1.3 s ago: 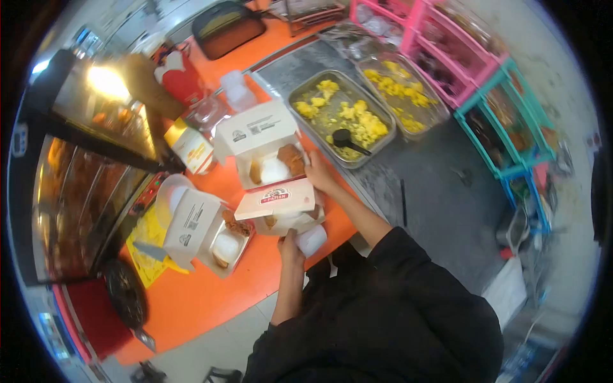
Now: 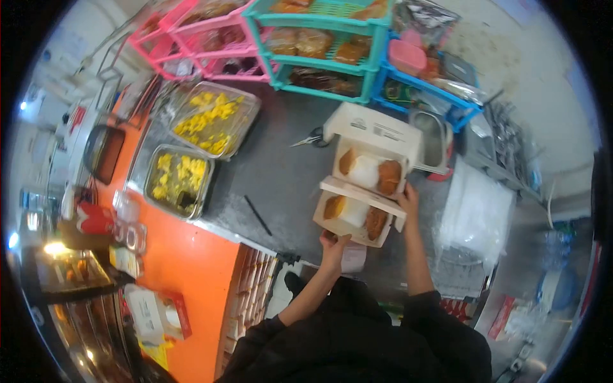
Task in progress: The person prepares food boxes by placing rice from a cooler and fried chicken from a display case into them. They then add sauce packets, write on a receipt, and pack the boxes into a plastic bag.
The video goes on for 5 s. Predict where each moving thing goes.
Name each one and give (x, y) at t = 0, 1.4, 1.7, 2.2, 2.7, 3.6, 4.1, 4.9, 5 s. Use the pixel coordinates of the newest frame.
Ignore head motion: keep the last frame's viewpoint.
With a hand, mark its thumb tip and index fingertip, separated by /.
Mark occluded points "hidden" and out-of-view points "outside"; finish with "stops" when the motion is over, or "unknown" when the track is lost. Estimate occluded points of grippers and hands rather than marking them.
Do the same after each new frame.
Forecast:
cardboard chicken meal box: (162, 316) (207, 262) (265, 180) (276, 164) stops
white paper receipt: (353, 258) (348, 253) (348, 253) (349, 255) (330, 253) (336, 253) stops
black pen: (258, 215) (358, 298) (415, 309) (379, 305) (354, 263) (358, 269) (349, 270) stops
left hand: (344, 232)/(337, 224) (191, 283)/(194, 278) (237, 206)/(236, 208) (342, 252)/(336, 233) (326, 258)/(331, 231) (323, 263)/(331, 231) stops
right hand: (399, 193)/(404, 178) (353, 296)/(357, 286) (412, 295)/(400, 286) (378, 279)/(369, 285) (344, 236)/(342, 245) (349, 241)/(348, 251) (342, 244)/(343, 252) stops

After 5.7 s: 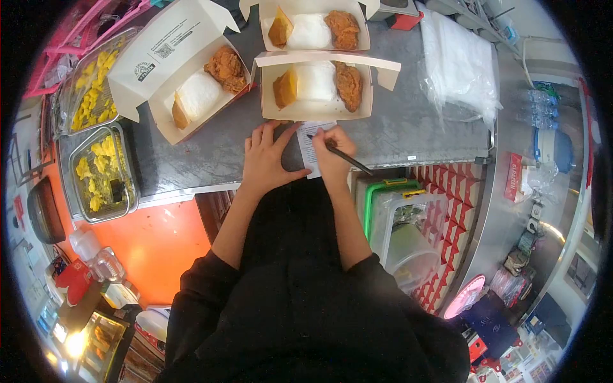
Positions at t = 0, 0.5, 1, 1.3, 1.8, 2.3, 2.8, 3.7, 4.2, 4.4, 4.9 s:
cardboard chicken meal box: (316, 87) (316, 87) (316, 87) (316, 87) (316, 87) (316, 87) (322, 93) (327, 100) (327, 93) stops
white paper receipt: (310, 147) (309, 149) (317, 144) (318, 144) (319, 144) (328, 157) stops
black pen: (346, 157) (348, 153) (345, 175) (347, 174) (347, 177) (400, 124) hidden hidden (424, 122) stops
left hand: (304, 168)/(297, 123) (305, 168)/(298, 123) (306, 168)/(299, 123) (305, 168)/(299, 122) (306, 167)/(299, 122) (285, 145)/(272, 119) (258, 93)/(255, 73) (300, 136)/(300, 101) (338, 128)/(334, 116) (340, 127)/(336, 108) (342, 126)/(347, 98)
right hand: (319, 129)/(324, 140) (320, 126)/(325, 137) (320, 147)/(326, 157) (322, 149)/(328, 159) (323, 152)/(331, 163) (379, 129)/(392, 125) (379, 86)/(382, 62) (371, 128)/(361, 104) (436, 12)/(433, 9) (409, 6)/(405, 8) (422, 40)/(420, 41)

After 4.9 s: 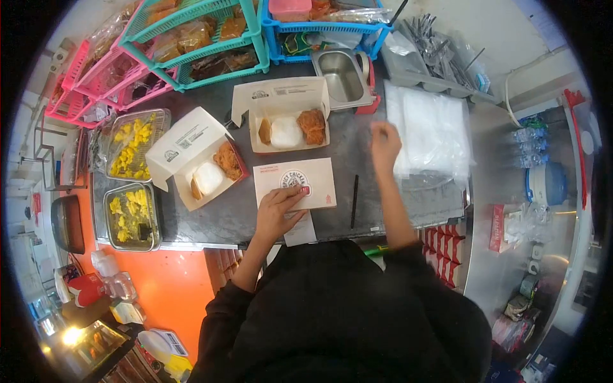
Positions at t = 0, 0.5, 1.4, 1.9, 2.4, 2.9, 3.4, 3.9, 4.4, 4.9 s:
cardboard chicken meal box: (286, 120) (286, 120) (278, 121) (290, 189) (293, 193) (294, 195) (295, 191) stops
left hand: (303, 209)/(305, 189) (295, 211)/(304, 200) (247, 142)/(241, 147) (238, 192)/(235, 188) (246, 199)/(240, 175) (261, 217)/(260, 189) (269, 221)/(286, 202) (289, 224)/(294, 194) (279, 217)/(278, 187) (292, 218)/(303, 208)
right hand: (373, 127)/(372, 128) (311, 206)/(337, 197) (325, 133)/(329, 140) (347, 168)/(354, 163) (345, 181)/(340, 163) (327, 219)/(323, 195) (328, 223)/(316, 204) (326, 220)/(312, 186) (325, 221)/(318, 198) (342, 198)/(340, 166)

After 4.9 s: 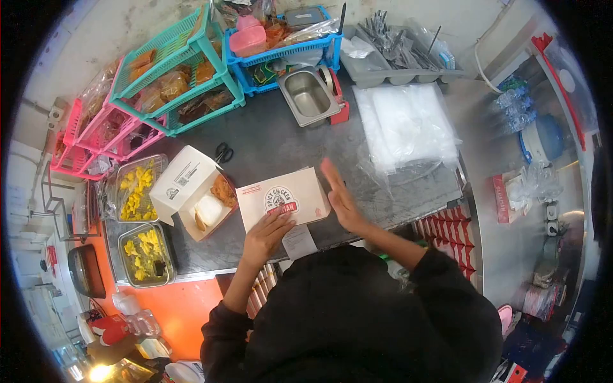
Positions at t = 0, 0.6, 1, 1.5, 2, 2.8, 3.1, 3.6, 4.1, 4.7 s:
cardboard chicken meal box: (282, 201) (280, 197) (278, 197) (270, 205) (277, 203) (267, 214) (267, 214) hidden hidden hidden
cardboard chicken meal box: (197, 194) (197, 194) (197, 194) (197, 194) (197, 194) (189, 191) (209, 178) (265, 193) (273, 205) (275, 208)
left hand: (285, 230)/(292, 219) (284, 226)/(285, 220) (284, 225)/(282, 221) (287, 224)/(281, 220) (281, 231)/(291, 217) (184, 228)/(185, 231) (184, 227)/(186, 232) (208, 190)/(204, 174) (229, 226)/(219, 203) (255, 244)/(250, 218)
right hand: (323, 202)/(316, 173) (342, 98)/(343, 99) (343, 112)/(344, 116) (322, 205)/(322, 207) (305, 219)/(307, 228) (229, 176)/(232, 173) (266, 175)/(285, 166) (315, 151)/(315, 125) (324, 190)/(320, 167) (319, 228)/(302, 212)

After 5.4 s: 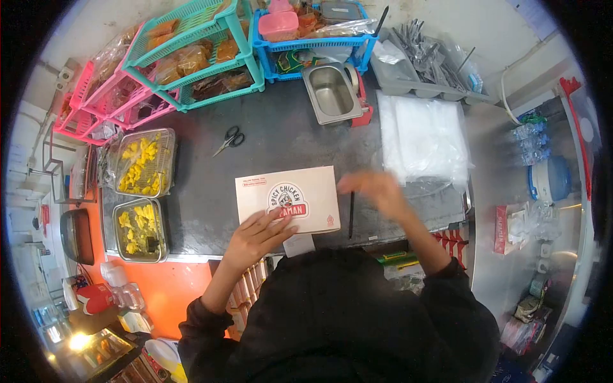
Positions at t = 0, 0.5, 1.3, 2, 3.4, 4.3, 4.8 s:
cardboard chicken meal box: (287, 202) (288, 198) (278, 206) (267, 220) (292, 200) (275, 200) (274, 200)
white paper receipt: (299, 245) (299, 245) (299, 245) (293, 239) (261, 204) (260, 206) (248, 210)
left hand: (280, 236)/(295, 227) (292, 233)/(288, 229) (290, 233)/(287, 226) (280, 258)/(271, 227) (269, 218)/(258, 200) (259, 224)/(252, 200) (240, 219)/(246, 196)
right hand: (358, 184)/(348, 174) (367, 102)/(365, 105) (308, 241)/(335, 220) (300, 239)/(315, 227) (365, 120)/(365, 123) (272, 175)/(282, 169) (317, 176)/(299, 175)

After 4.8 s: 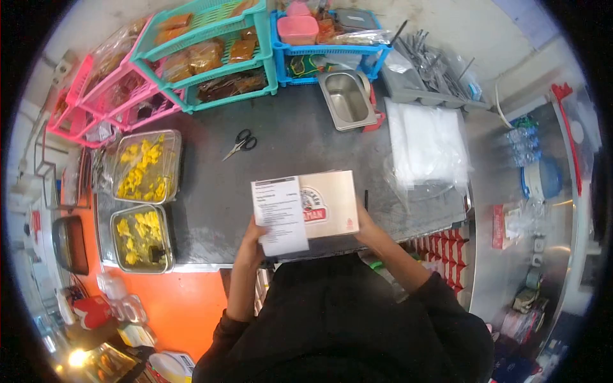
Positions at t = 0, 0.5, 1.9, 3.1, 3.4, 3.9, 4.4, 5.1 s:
cardboard chicken meal box: (306, 205) (280, 165) stops
white paper receipt: (280, 215) (231, 179) (231, 179) (231, 179) (231, 179) (231, 179) (231, 179) hidden
clear plastic bag: hidden hidden (450, 139) (451, 148) (539, 174) (485, 247) outside (434, 333)
left hand: (265, 225)/(266, 201) (212, 194)/(210, 182) (439, 121)/(448, 122) (432, 168)/(442, 150) (428, 171)/(436, 154) (430, 201)/(439, 187) (396, 325)/(402, 326) (387, 274)/(390, 299)
right hand: (345, 181)/(321, 179) (391, 152)/(385, 148) (438, 174)/(435, 164) (446, 157)/(443, 155) (562, 160)/(557, 154) (504, 299)/(513, 289) outside (456, 348)/(446, 340)

